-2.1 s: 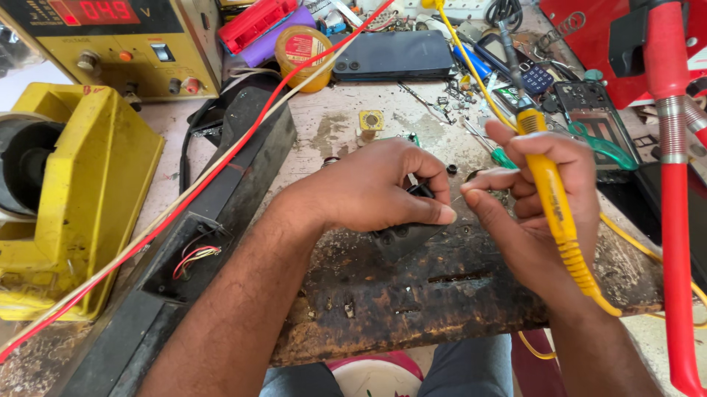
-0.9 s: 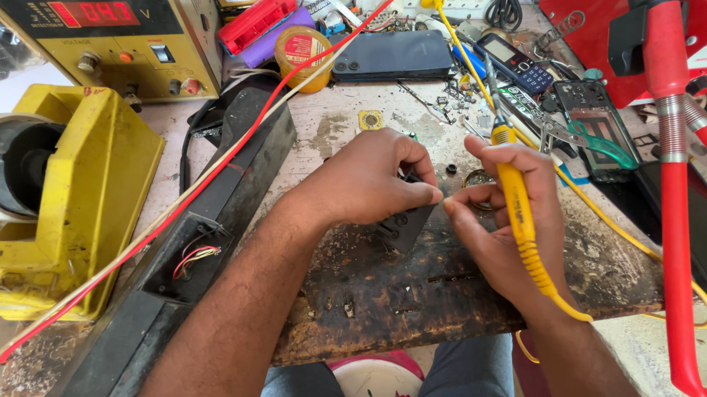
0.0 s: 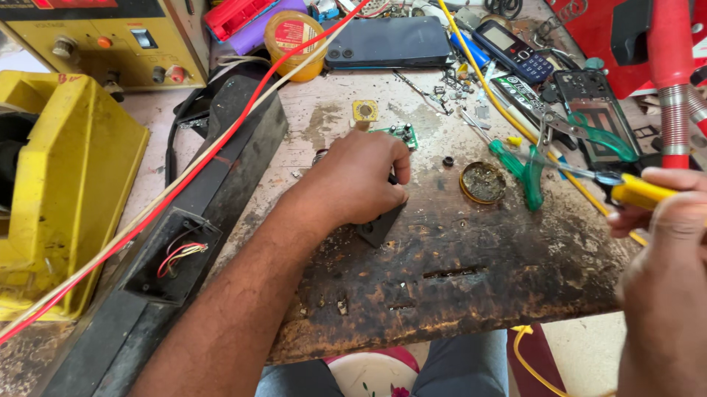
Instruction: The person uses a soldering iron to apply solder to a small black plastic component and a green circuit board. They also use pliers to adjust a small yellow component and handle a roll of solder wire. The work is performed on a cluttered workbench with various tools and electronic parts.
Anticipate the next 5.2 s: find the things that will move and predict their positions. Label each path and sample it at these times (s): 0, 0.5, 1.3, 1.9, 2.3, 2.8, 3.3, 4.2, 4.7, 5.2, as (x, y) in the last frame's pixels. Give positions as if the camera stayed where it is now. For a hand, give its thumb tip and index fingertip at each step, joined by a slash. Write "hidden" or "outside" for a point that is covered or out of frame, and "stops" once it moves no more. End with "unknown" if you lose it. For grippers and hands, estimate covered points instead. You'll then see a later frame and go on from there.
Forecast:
yellow soldering iron: (652, 196) (640, 183) (614, 182) (555, 159) (555, 158) (550, 164) (539, 147) (544, 133) stops
left hand: (399, 195)/(397, 183) (391, 176)/(390, 163) (391, 178)/(391, 160) (388, 178)/(390, 159) (389, 178)/(392, 158) (388, 179)/(390, 160) (387, 179)/(390, 160) (393, 178)/(395, 160) stops
right hand: (686, 193)/(654, 181) (628, 158)/(625, 166) (601, 167)/(596, 170) (533, 153)/(530, 148) (531, 153)/(530, 147) (519, 163)/(520, 155) (505, 154)/(508, 149) (515, 141)/(513, 142) (507, 146)/(506, 141) (509, 147)/(508, 140)

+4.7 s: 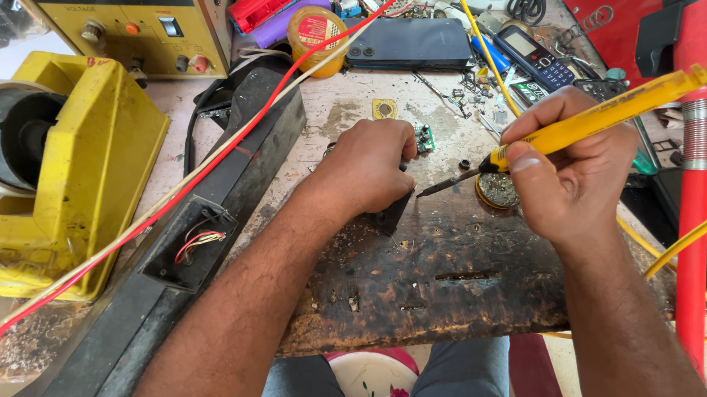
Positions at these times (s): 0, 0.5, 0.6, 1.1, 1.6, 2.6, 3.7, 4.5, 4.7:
yellow soldering iron: (556, 138) (555, 140) (555, 141) (563, 146) (559, 149) (632, 125) (502, 194) stops
black plastic panel: (390, 213) (389, 212) (389, 213) (391, 215) (389, 217) (376, 214) (356, 223) stops
green circuit board: (423, 139) (423, 139) (423, 139) (423, 139) (423, 139) (423, 139) (430, 218) stops
left hand: (403, 178)/(405, 159) (401, 174)/(404, 154) (402, 176)/(404, 156) (401, 179)/(404, 161) (399, 182)/(402, 163) (404, 187)/(393, 159) (390, 202)/(386, 166) (386, 207)/(383, 166) (386, 210)/(383, 170)
right hand: (517, 148)/(516, 144) (519, 149)/(519, 143) (523, 149)/(523, 143) (534, 148)/(534, 144) (528, 154)/(528, 149) (586, 116)/(595, 109) (449, 236)/(481, 176) (457, 220)/(479, 173) (455, 207)/(479, 168)

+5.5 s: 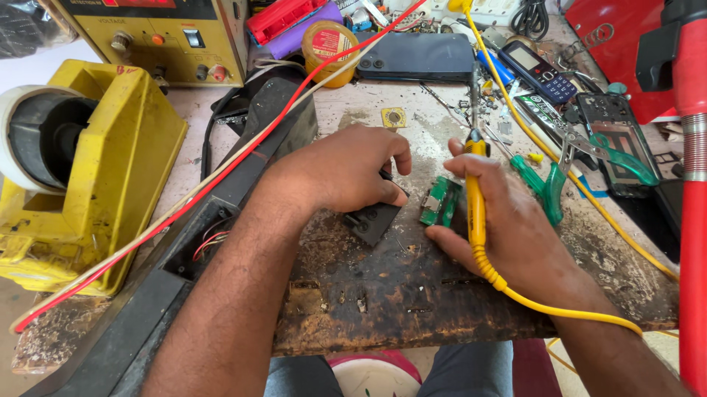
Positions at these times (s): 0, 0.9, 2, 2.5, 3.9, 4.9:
yellow soldering iron: (476, 187) (524, 205) (511, 199) (476, 204) (498, 211) (544, 211)
black plastic panel: (373, 216) (425, 217) (406, 225) (396, 245) (392, 243) (398, 245)
green circuit board: (441, 202) hidden (446, 199) (439, 197) (439, 189) (445, 187)
left hand: (403, 203)/(399, 173) (463, 244)/(460, 148) (451, 225)/(428, 201) (414, 223)/(416, 217) (418, 210)/(415, 204) (426, 208)/(420, 204)
right hand: (434, 235)/(460, 165) (459, 204)/(500, 182) (458, 219)/(487, 172) (441, 227)/(454, 176) (451, 223)/(473, 183) (496, 209)/(524, 178)

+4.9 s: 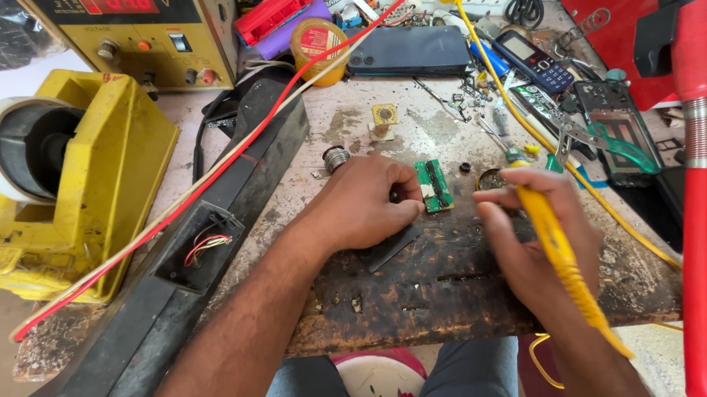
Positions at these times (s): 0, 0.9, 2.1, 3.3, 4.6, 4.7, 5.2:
yellow soldering iron: (535, 206) (642, 222) (588, 198) (598, 200) (594, 201) (594, 202) (583, 208)
black plastic panel: (389, 245) (391, 241) (397, 226) (421, 211) (433, 198) (433, 198) (439, 223)
left hand: (416, 207)/(410, 202) (421, 202)/(413, 200) (419, 159)/(414, 168) (406, 231)/(412, 199) (409, 219)/(422, 201) (409, 217)/(422, 201) (421, 234)/(436, 207)
right hand: (487, 205)/(514, 173) (651, 244)/(635, 220) (561, 194)/(574, 173) (572, 193)/(589, 169) (567, 194)/(579, 167) (566, 194)/(578, 167) (552, 197)/(559, 179)

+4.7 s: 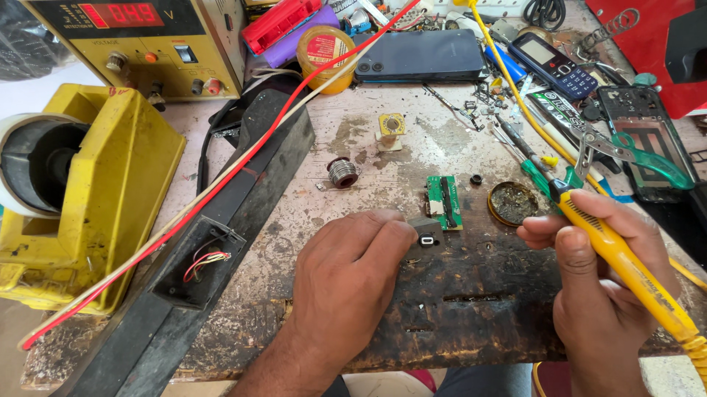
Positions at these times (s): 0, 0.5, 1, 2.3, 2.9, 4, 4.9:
yellow soldering iron: (602, 238) (589, 245) (584, 244) (493, 194) (484, 186) (489, 193) (519, 198)
black plastic panel: (420, 230) (426, 257) (424, 251) (415, 222) hidden hidden hidden
green circuit board: (444, 203) (444, 203) (444, 203) (444, 203) (444, 191) (429, 188) (430, 191)
left hand: (395, 250)/(407, 234) (408, 268)/(422, 242) (409, 263)/(421, 235) (398, 228)/(403, 174) (428, 217)/(433, 198) (419, 214)/(413, 205) (426, 220)/(421, 211)
right hand: (571, 228)/(585, 198) (554, 231)/(564, 210) (547, 231)/(555, 211) (447, 223)/(471, 168) (449, 211)/(457, 159) (442, 224)/(459, 165) (473, 216)/(488, 164)

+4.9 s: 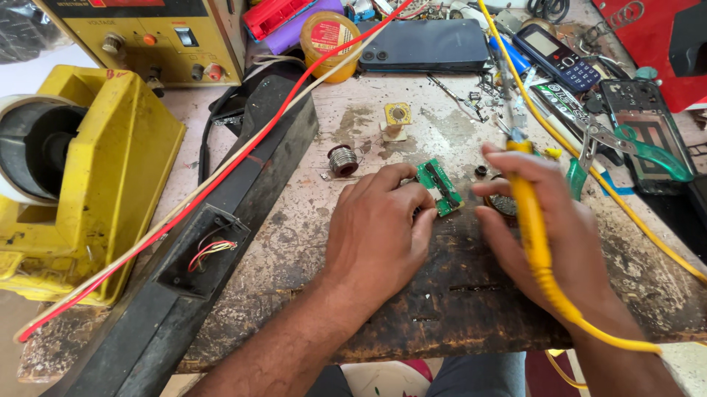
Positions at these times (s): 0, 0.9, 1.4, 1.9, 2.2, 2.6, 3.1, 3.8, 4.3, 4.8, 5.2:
yellow soldering iron: (526, 196) (689, 212) (668, 202) (667, 215) (621, 201) (608, 198) (603, 198) (587, 210) (591, 205) stops
right hand: (479, 213)/(497, 161) (682, 201)/(671, 197) (656, 189)/(653, 178) (690, 217)/(652, 213) (619, 198)/(605, 196) (608, 185)/(593, 187) (605, 184)/(590, 187) (571, 205)/(572, 198) (584, 203)/(583, 195) (573, 208)/(576, 197) (574, 205)/(576, 197)

